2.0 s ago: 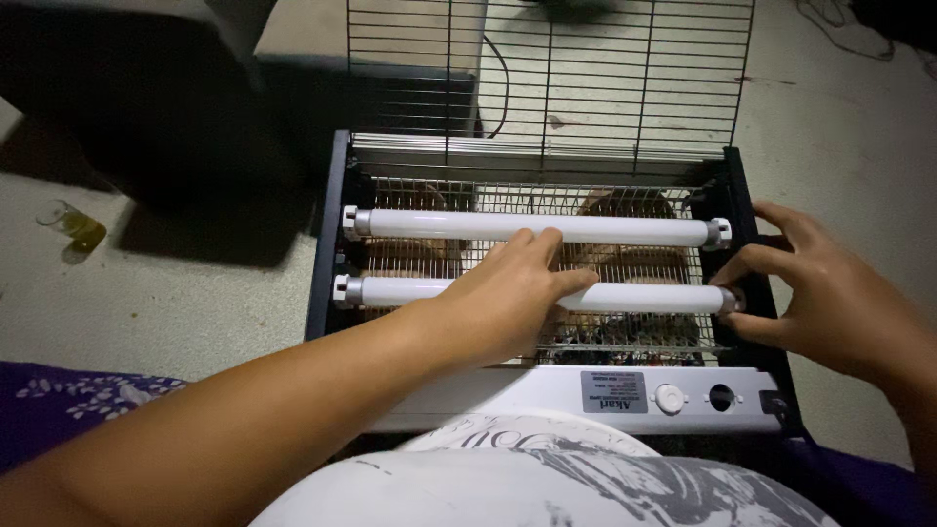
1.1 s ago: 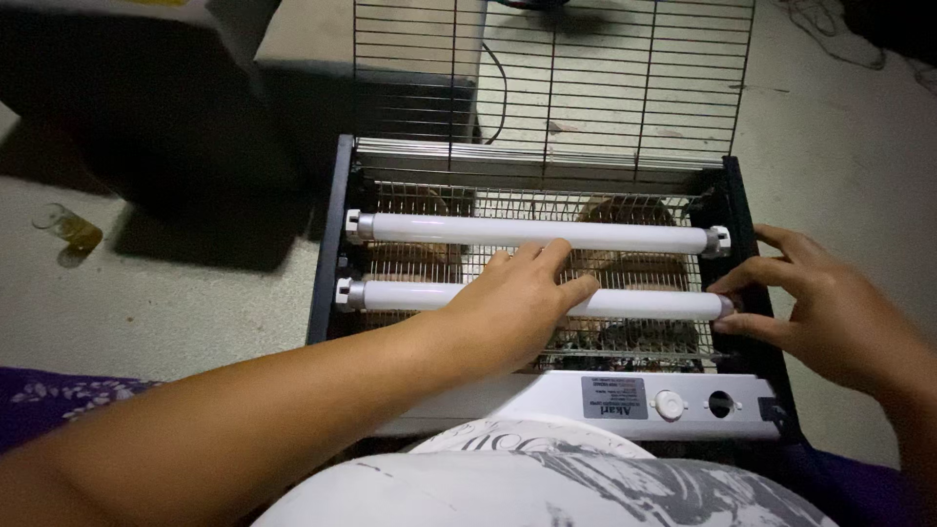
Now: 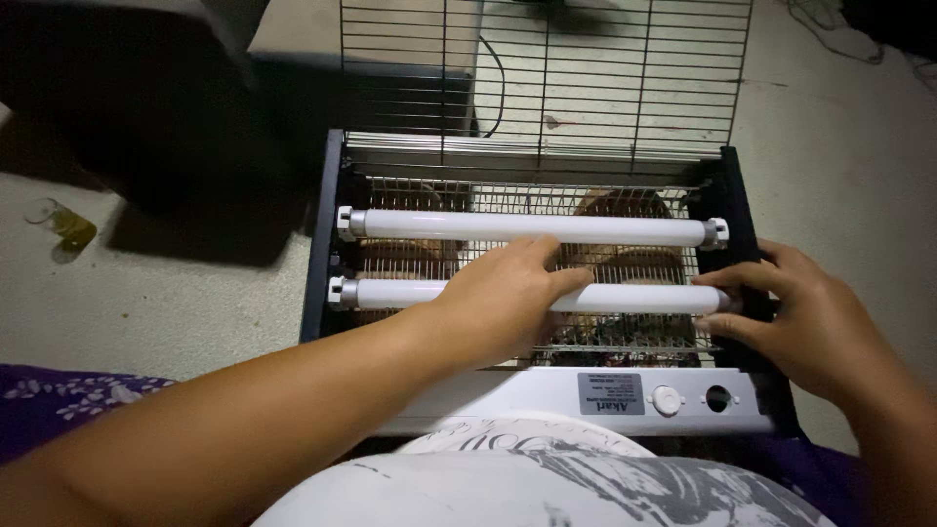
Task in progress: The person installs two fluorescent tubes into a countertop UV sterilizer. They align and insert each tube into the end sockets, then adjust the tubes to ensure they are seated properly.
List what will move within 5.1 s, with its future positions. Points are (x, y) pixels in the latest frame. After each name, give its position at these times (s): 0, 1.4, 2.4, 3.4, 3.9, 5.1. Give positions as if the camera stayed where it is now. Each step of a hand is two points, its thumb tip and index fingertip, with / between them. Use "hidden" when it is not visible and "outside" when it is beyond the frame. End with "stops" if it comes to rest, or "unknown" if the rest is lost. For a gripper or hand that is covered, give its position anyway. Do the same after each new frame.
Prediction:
left hand: (546, 326)/(591, 277) (537, 321)/(588, 281) (554, 332)/(591, 283) (571, 319)/(580, 289) (562, 320)/(581, 286) (408, 324)/(422, 281)
right hand: (705, 336)/(711, 296) (700, 303)/(702, 296) (698, 305)/(704, 298) (750, 326)/(740, 274) (737, 315)/(736, 291) (627, 329)/(633, 292)

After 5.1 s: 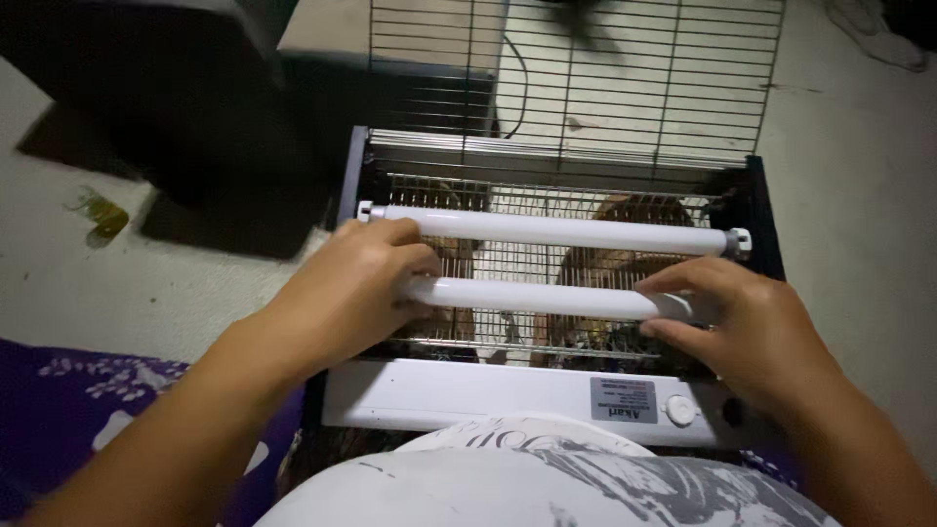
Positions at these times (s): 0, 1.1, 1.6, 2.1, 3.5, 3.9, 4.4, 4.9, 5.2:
left hand: (423, 319)/(439, 277) (339, 229)/(340, 211) (398, 311)/(389, 263) (402, 313)/(396, 274) (414, 243)/(422, 213) (374, 243)/(380, 205) (366, 242)/(377, 205) stops
right hand: (642, 330)/(649, 293) (627, 330)/(635, 295) (624, 328)/(630, 297) (625, 331)/(631, 292) (680, 267)/(682, 228) (681, 267)/(676, 227) (685, 269)/(678, 230) (676, 267)/(674, 235) (675, 269)/(673, 233)

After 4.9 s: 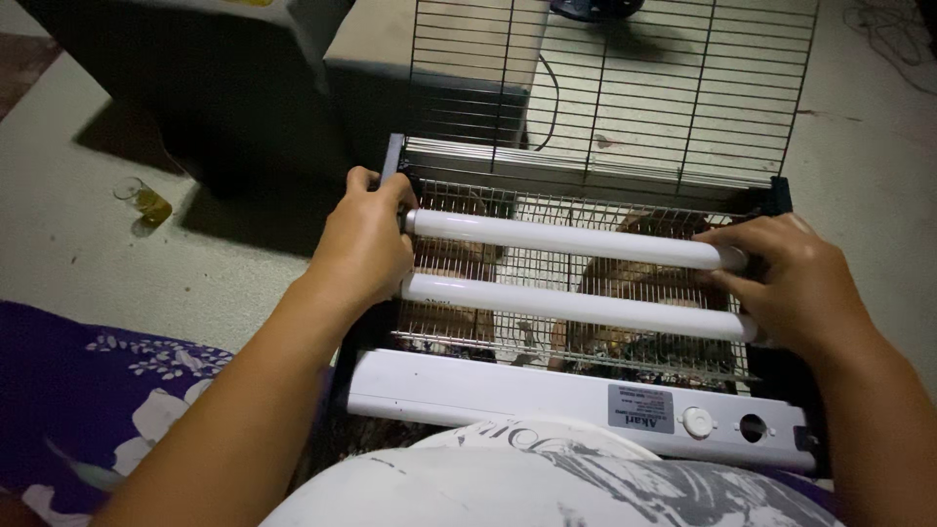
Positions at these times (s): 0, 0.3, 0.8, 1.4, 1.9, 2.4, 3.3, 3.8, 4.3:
left hand: (397, 247)/(407, 208) (392, 244)/(409, 207) (398, 241)/(413, 208) (404, 238)/(417, 205) (403, 243)/(417, 207) (404, 236)/(411, 200) stops
right hand: (705, 281)/(704, 249) (704, 283)/(703, 246) (644, 278)/(639, 245) (576, 272)/(569, 233) (578, 270)/(572, 236) (580, 273)/(573, 234) (587, 269)/(576, 230) stops

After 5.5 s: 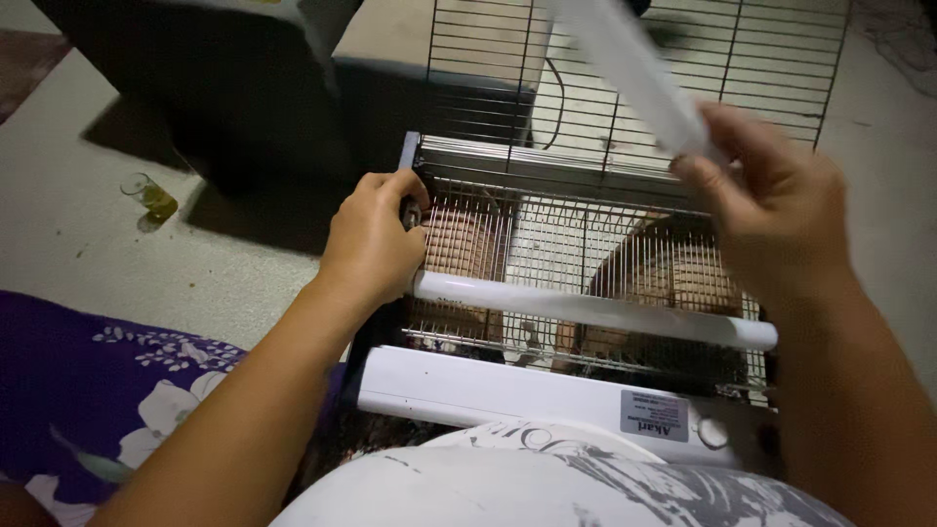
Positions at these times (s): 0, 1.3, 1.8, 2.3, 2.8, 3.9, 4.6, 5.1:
white fluorescent tube: (666, 110) (807, 175) (761, 188) (715, 148) (586, 179) (616, 213) (637, 200) (647, 202)
left hand: (420, 231)/(422, 205) (427, 223)/(424, 203) (561, 231)/(559, 215) (645, 273)/(626, 252) (551, 112)/(512, 58) (506, 171)/(488, 169) (426, 155)/(418, 163) (501, 219)/(476, 200)
right hand: (690, 162)/(689, 120) (873, 191)/(908, 164) (797, 212)/(825, 161) (665, 182)/(639, 161) (639, 309)/(644, 302) (685, 272)/(691, 227) (869, 245)/(868, 199) (880, 168)/(831, 182)

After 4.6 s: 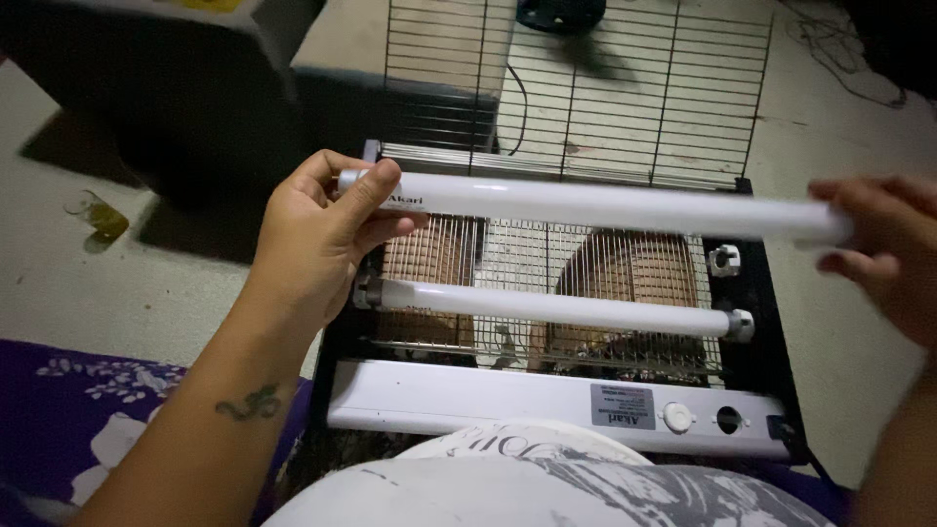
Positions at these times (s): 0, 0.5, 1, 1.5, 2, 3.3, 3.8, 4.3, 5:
white fluorescent tube: (597, 205) (606, 207) (562, 247) (605, 207) (574, 183) (416, 200) (421, 202) (413, 199) (404, 197)
left hand: (387, 167)/(380, 174) (465, 228)/(441, 210) (646, 258)/(609, 225) (478, 231)/(448, 199) (403, 155)/(410, 160) (349, 146)/(312, 125) (352, 147)/(306, 132) (353, 150)/(297, 141) (353, 153)/(297, 142)
right hand: (812, 241)/(809, 197) (816, 170)/(775, 184) (761, 177)/(726, 182) (809, 182)/(781, 193) (783, 200)/(765, 200) (618, 265)/(583, 230) (615, 244)/(587, 230) (605, 255)/(583, 221) (723, 228)/(738, 203)

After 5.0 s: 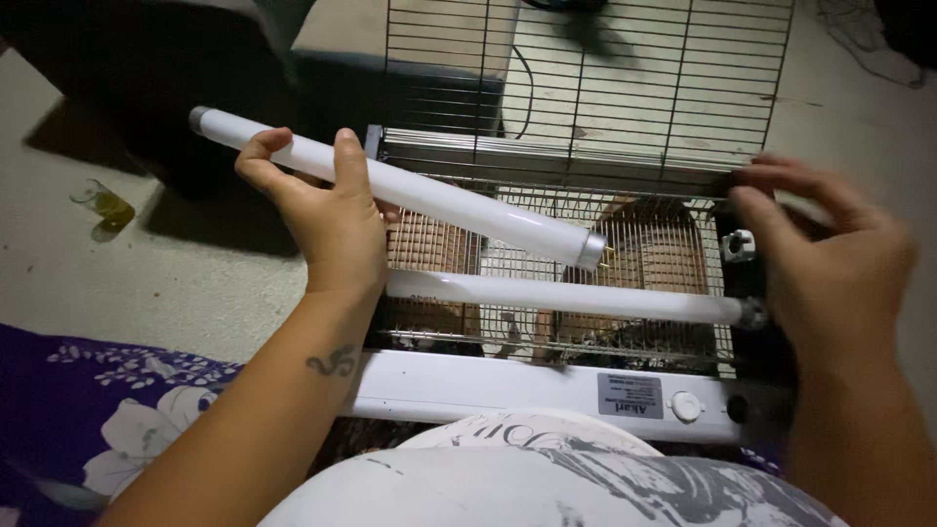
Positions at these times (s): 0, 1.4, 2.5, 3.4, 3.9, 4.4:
white fluorescent tube: (403, 186) (403, 187) (399, 183) (404, 182) (500, 197) (548, 204)
left hand: (349, 141)/(292, 130) (351, 140)/(293, 127) (354, 133)/(297, 118) (387, 145)/(354, 122) (350, 141)/(292, 101) (406, 141)/(392, 138)
right hand: (731, 214)/(746, 188) (726, 262)/(740, 236) (712, 257)/(723, 238) (507, 272)/(507, 224) (638, 278)/(633, 246) (642, 268)/(652, 231)

